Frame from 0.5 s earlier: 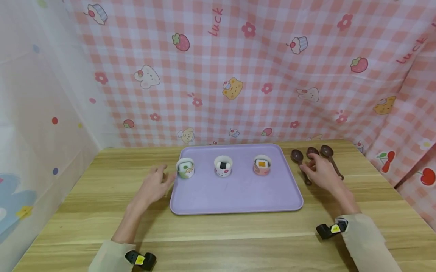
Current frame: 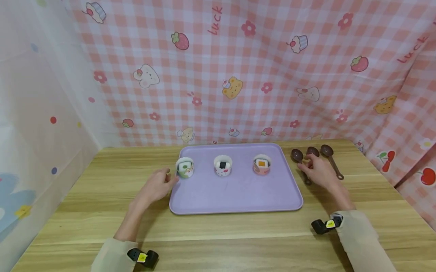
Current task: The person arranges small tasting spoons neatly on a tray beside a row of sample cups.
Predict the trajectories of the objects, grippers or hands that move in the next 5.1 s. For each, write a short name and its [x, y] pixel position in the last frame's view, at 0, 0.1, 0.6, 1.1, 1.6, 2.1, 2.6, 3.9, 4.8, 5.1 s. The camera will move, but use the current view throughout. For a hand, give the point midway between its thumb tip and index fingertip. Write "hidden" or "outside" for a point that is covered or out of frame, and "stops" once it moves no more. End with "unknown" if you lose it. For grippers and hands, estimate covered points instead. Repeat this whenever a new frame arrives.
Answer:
brown plastic spoon: [301, 165] [301, 165] [301, 165] [301, 165] [302, 166] [300, 160] [297, 154] [279, 148] [262, 147] [253, 147]
right hand: [297, 159] [296, 160] [296, 163] [296, 165] [297, 165] [296, 160] [293, 155] [276, 150] [259, 149] [251, 150]

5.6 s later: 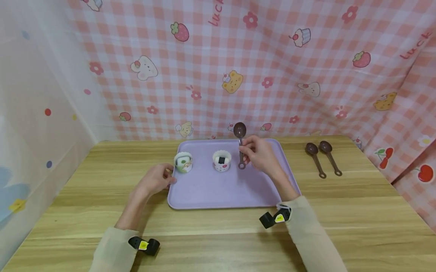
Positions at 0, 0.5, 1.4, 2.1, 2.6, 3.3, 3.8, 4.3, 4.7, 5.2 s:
brown plastic spoon: [240, 144] [232, 143] [218, 146] [209, 151] [204, 153] [201, 157] [199, 159] [199, 164] stops
right hand: [238, 147] [230, 147] [217, 148] [209, 152] [204, 154] [200, 158] [199, 161] [199, 166] stops

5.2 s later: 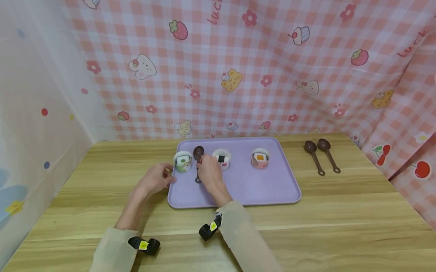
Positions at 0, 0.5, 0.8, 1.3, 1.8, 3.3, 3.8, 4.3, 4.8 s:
right hand: [198, 164] [199, 162] [198, 159] [202, 151] [207, 147] [240, 139] [255, 137] [271, 137] [284, 138]

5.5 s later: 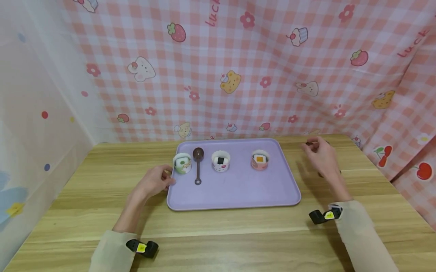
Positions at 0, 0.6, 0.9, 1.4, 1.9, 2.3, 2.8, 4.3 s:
brown plastic spoon: [315, 158] [315, 158] [316, 158] [314, 158] [315, 153] [306, 147] [292, 142] [243, 148]
right hand: [299, 142] [310, 150] [312, 153] [310, 159] [309, 153] [301, 148] [287, 143] [240, 150]

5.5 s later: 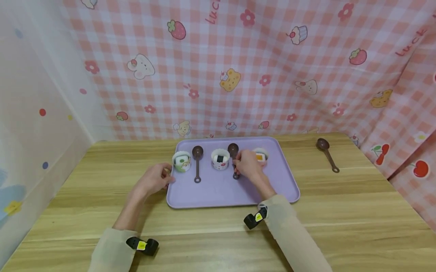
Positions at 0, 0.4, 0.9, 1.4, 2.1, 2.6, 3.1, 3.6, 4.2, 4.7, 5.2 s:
brown plastic spoon: [328, 154] [328, 154] [328, 154] [328, 154] [328, 154] [328, 154] [328, 154] [329, 155] [325, 149] [311, 145] [297, 148]
right hand: [232, 161] [233, 160] [233, 153] [249, 147] [283, 142] [306, 143] [323, 148] [324, 156] [319, 153] [305, 149] [293, 152]

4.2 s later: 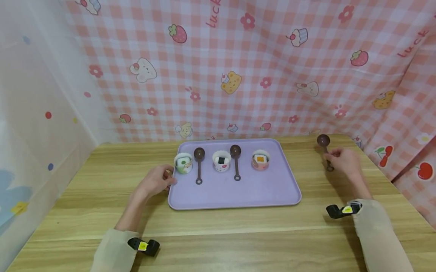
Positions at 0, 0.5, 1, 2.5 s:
brown plastic spoon: [326, 151] [312, 147] [298, 150] [276, 160]
right hand: [321, 155] [307, 150] [294, 154] [272, 162]

